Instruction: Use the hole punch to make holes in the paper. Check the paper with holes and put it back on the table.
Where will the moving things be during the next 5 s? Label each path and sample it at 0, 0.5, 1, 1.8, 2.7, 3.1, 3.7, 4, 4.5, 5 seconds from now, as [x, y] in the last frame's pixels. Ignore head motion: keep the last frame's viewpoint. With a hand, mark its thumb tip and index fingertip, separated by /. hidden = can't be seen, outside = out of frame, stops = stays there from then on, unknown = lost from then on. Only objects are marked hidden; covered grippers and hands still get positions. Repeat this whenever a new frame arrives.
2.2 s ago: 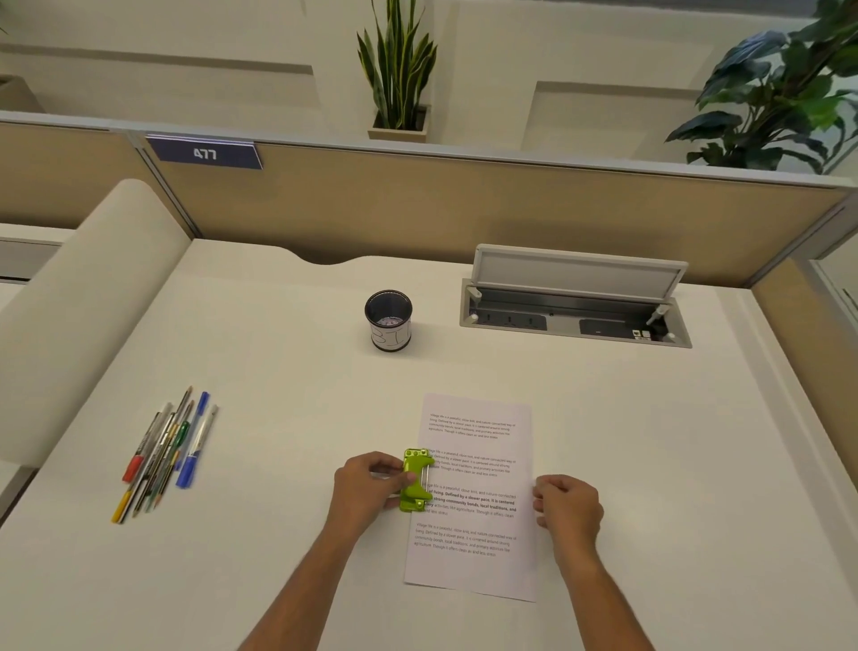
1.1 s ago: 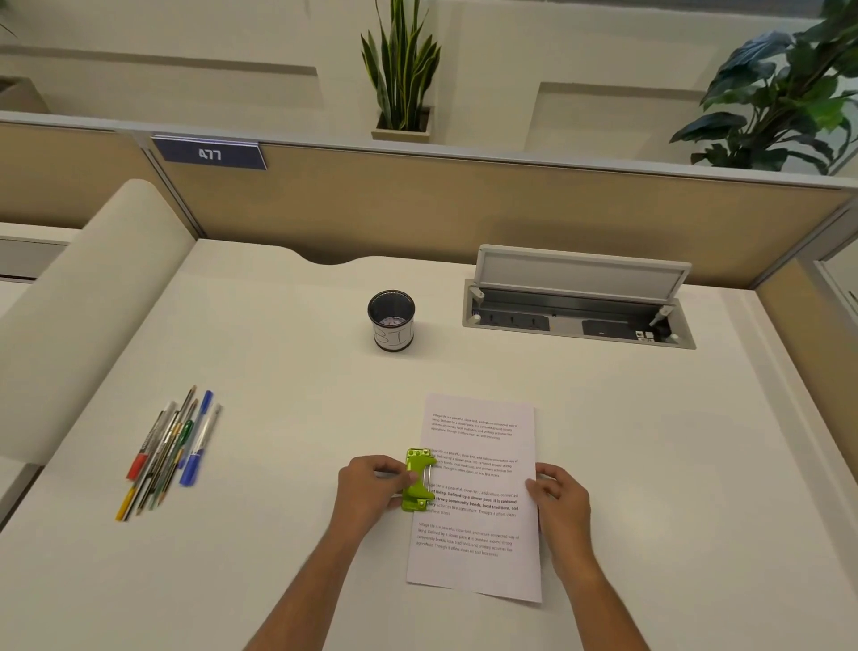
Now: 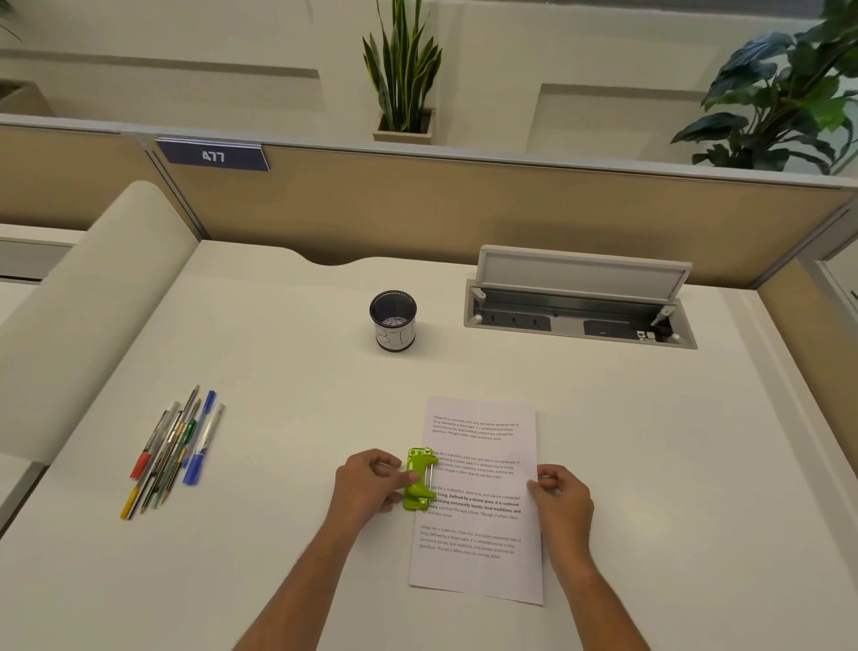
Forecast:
printed white paper: [479, 498] [477, 496] [478, 496] [477, 497] [477, 499] [476, 499] [490, 502] [509, 506] [588, 495] [724, 467]
left hand: [417, 479]/[398, 472] [417, 478]/[395, 481] [416, 477]/[394, 481] [412, 479]/[390, 483] [413, 478]/[405, 474] [408, 468]/[399, 476] [381, 459]/[387, 472] [414, 451]/[421, 460] [544, 462]/[540, 449] [647, 446]/[647, 440]
right hand: [532, 489]/[532, 477] [531, 491]/[532, 478] [530, 492]/[532, 479] [527, 490]/[532, 480] [529, 492]/[533, 480] [530, 490]/[531, 480] [544, 498]/[548, 488] [565, 501]/[569, 491] [644, 503]/[650, 493] [748, 506]/[768, 474]

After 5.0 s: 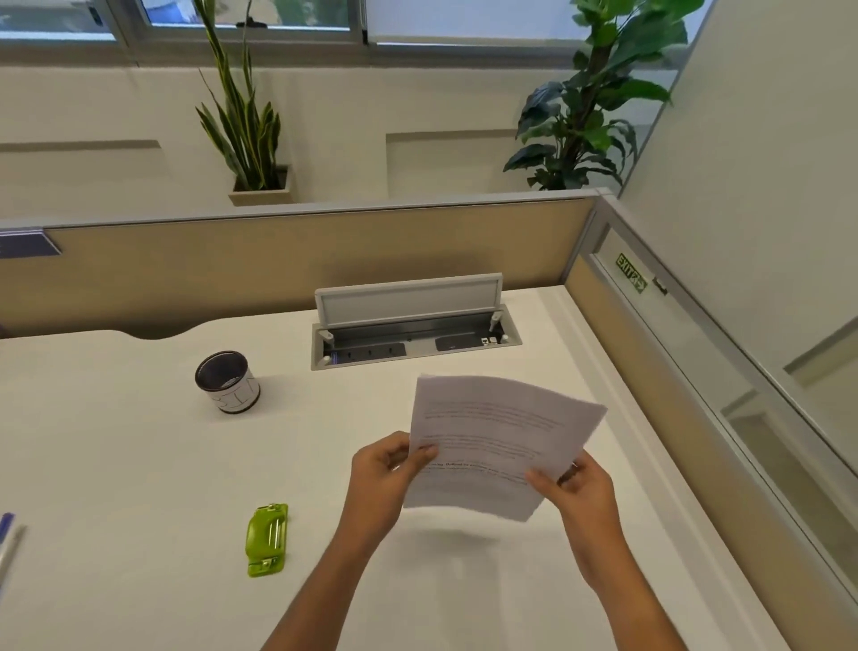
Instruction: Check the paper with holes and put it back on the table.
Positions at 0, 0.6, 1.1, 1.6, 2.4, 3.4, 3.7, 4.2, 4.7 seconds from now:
printed white paper: [493, 446] [529, 470] [524, 477] [565, 462] [563, 458] [545, 493] [539, 500] [548, 429] [573, 438]
left hand: [432, 445]/[435, 439] [472, 466]/[470, 452] [478, 476]/[477, 458] [505, 440]/[513, 433] [477, 441]/[473, 437] [473, 481]/[467, 473] [476, 484]/[477, 479] [496, 445]/[486, 437] [493, 441]/[481, 423]
right hand: [525, 473]/[536, 441] [556, 489]/[565, 461] [554, 498]/[557, 471] [612, 464]/[608, 416] [615, 473]/[621, 455] [605, 503]/[603, 489] [599, 513]/[597, 500] [583, 478]/[582, 457] [605, 459]/[601, 440]

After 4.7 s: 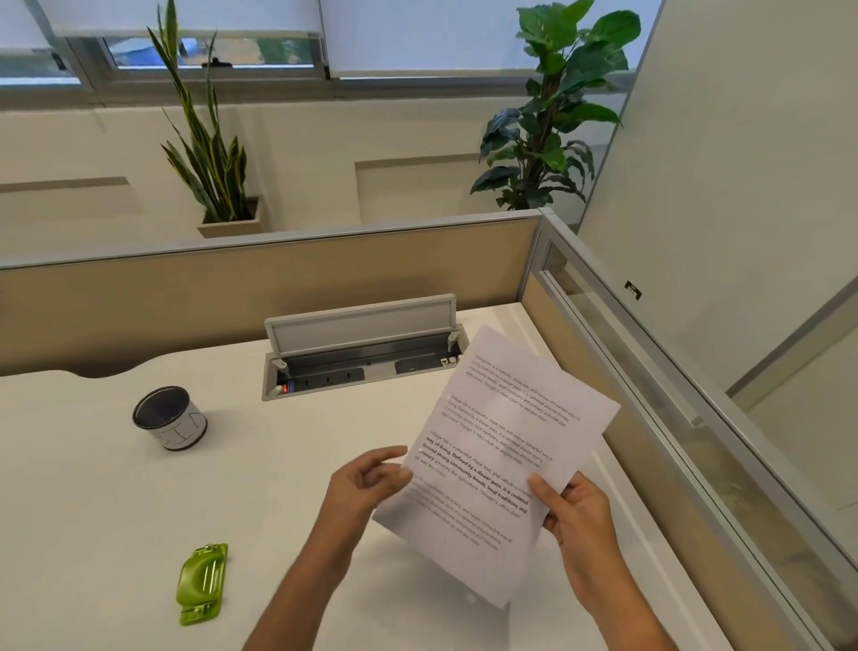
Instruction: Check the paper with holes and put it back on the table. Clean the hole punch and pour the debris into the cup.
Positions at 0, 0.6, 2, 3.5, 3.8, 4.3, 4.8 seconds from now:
printed white paper: [493, 460] [491, 499] [523, 512] stops
left hand: [411, 468]/[408, 450] [422, 465]/[422, 468] [473, 507]/[466, 512] [342, 496]/[337, 504] [229, 531]/[221, 539] [198, 622]/[198, 532] [201, 630]/[217, 529]
right hand: [532, 479]/[531, 459] [539, 489]/[539, 470] [560, 478]/[563, 473] [418, 492]/[420, 493] [297, 535]/[298, 535] [231, 577]/[227, 565] [249, 582]/[244, 569]

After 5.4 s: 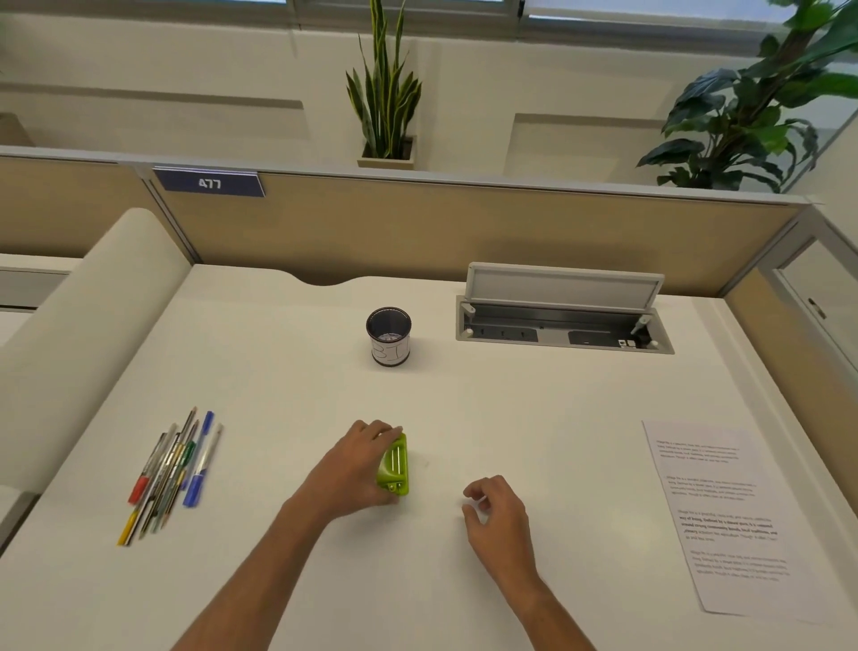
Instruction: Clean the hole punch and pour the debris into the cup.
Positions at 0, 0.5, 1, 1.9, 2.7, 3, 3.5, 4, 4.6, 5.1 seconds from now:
green hole punch: [394, 464] [332, 470] [316, 481] [309, 482] stops
left hand: [400, 498]/[401, 427] [341, 503]/[340, 429] [313, 510]/[325, 442] [317, 525]/[296, 457] [328, 550]/[318, 514] [322, 547]/[311, 515] [346, 524]/[342, 499] [350, 473]/[370, 465] [350, 400]/[362, 395] [339, 339]/[348, 333]
right hand: [468, 510]/[465, 500] [455, 500]/[446, 488] [447, 498]/[435, 465] [433, 521]/[428, 468] [425, 503]/[413, 467] [418, 490]/[415, 458] [419, 483]/[426, 462] [430, 468]/[463, 448] [401, 373]/[428, 352] [387, 305]/[404, 288]

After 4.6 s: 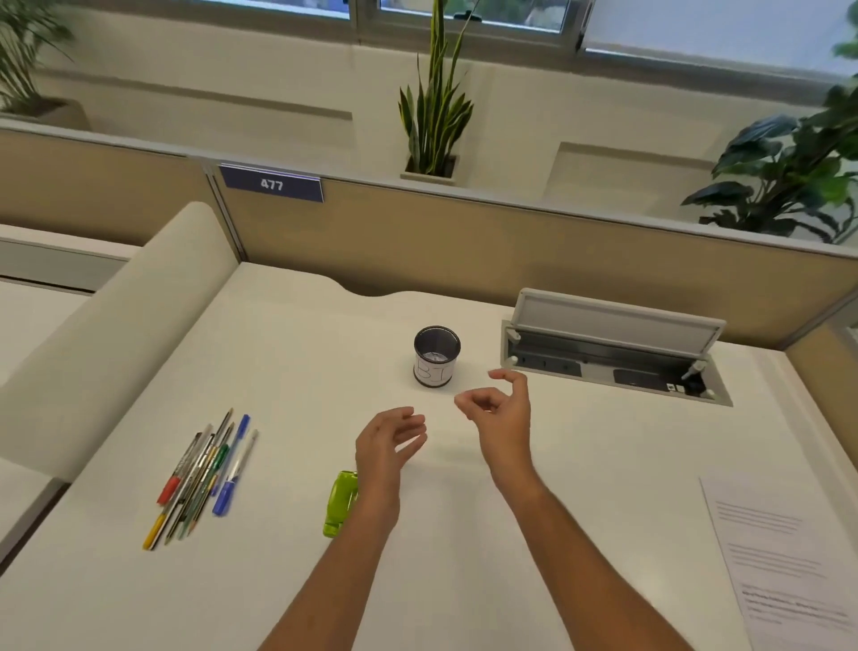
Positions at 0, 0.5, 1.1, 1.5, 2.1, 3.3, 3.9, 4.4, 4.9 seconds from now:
green hole punch: [341, 503] [341, 503] [341, 503] [341, 503] [341, 503] [353, 518] [366, 493] [390, 491] [402, 481]
left hand: [402, 419]/[413, 415] [392, 353]/[400, 347] [394, 353]/[402, 349] [387, 359]/[398, 353] [359, 437]/[346, 422] [339, 513]/[338, 527] [349, 509]/[375, 505] [376, 507]/[399, 502] [387, 499]/[417, 497]
right hand: [457, 397]/[487, 377] [442, 323]/[462, 307] [446, 326]/[455, 312] [442, 336]/[454, 314] [447, 463]/[451, 448] [495, 616]/[486, 583] [455, 586]/[447, 556] [385, 550]/[382, 522] [399, 548]/[387, 507]

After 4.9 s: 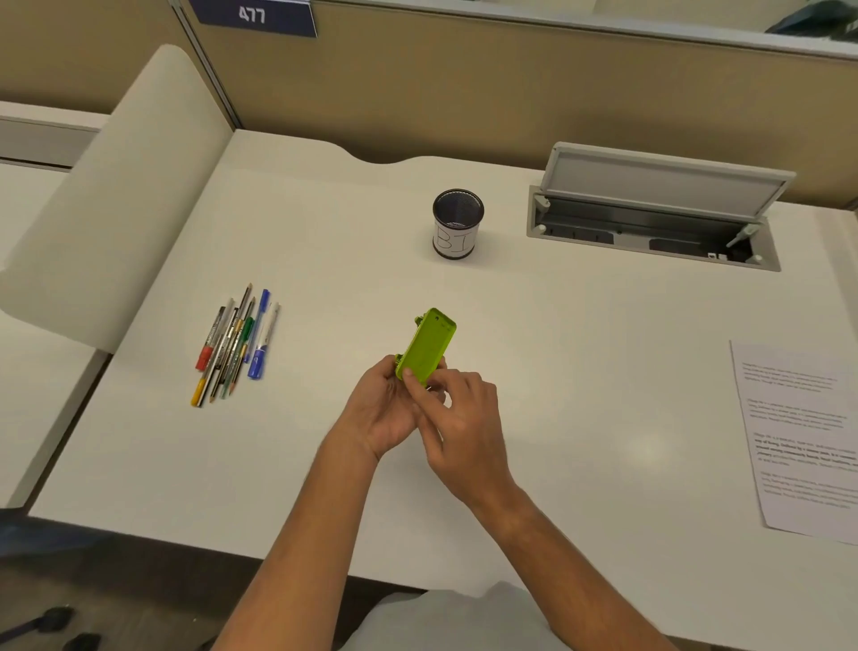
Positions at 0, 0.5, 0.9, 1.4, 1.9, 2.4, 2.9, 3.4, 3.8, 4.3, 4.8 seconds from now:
green hole punch: [426, 346] [428, 344] [430, 342] [440, 347] [479, 333] [520, 343] [546, 320] [546, 340] [540, 345] [541, 352] [522, 345]
left hand: [412, 363]/[442, 360] [419, 361]/[445, 356] [417, 359]/[442, 349] [426, 353]/[448, 352] [409, 342]/[444, 346] [416, 329]/[444, 319] [439, 154]/[477, 150] [458, 127]/[499, 154] [461, 143]/[474, 143] [444, 204]/[480, 164] [471, 210]/[494, 175]
right hand: [426, 402]/[413, 366] [436, 394]/[430, 365] [441, 381]/[440, 358] [446, 348]/[480, 313] [491, 324]/[486, 321] [545, 339]/[521, 338] [564, 322]/[543, 319] [558, 345]/[543, 334] [550, 349]/[541, 335] [547, 358]/[542, 343] [517, 362]/[538, 342]

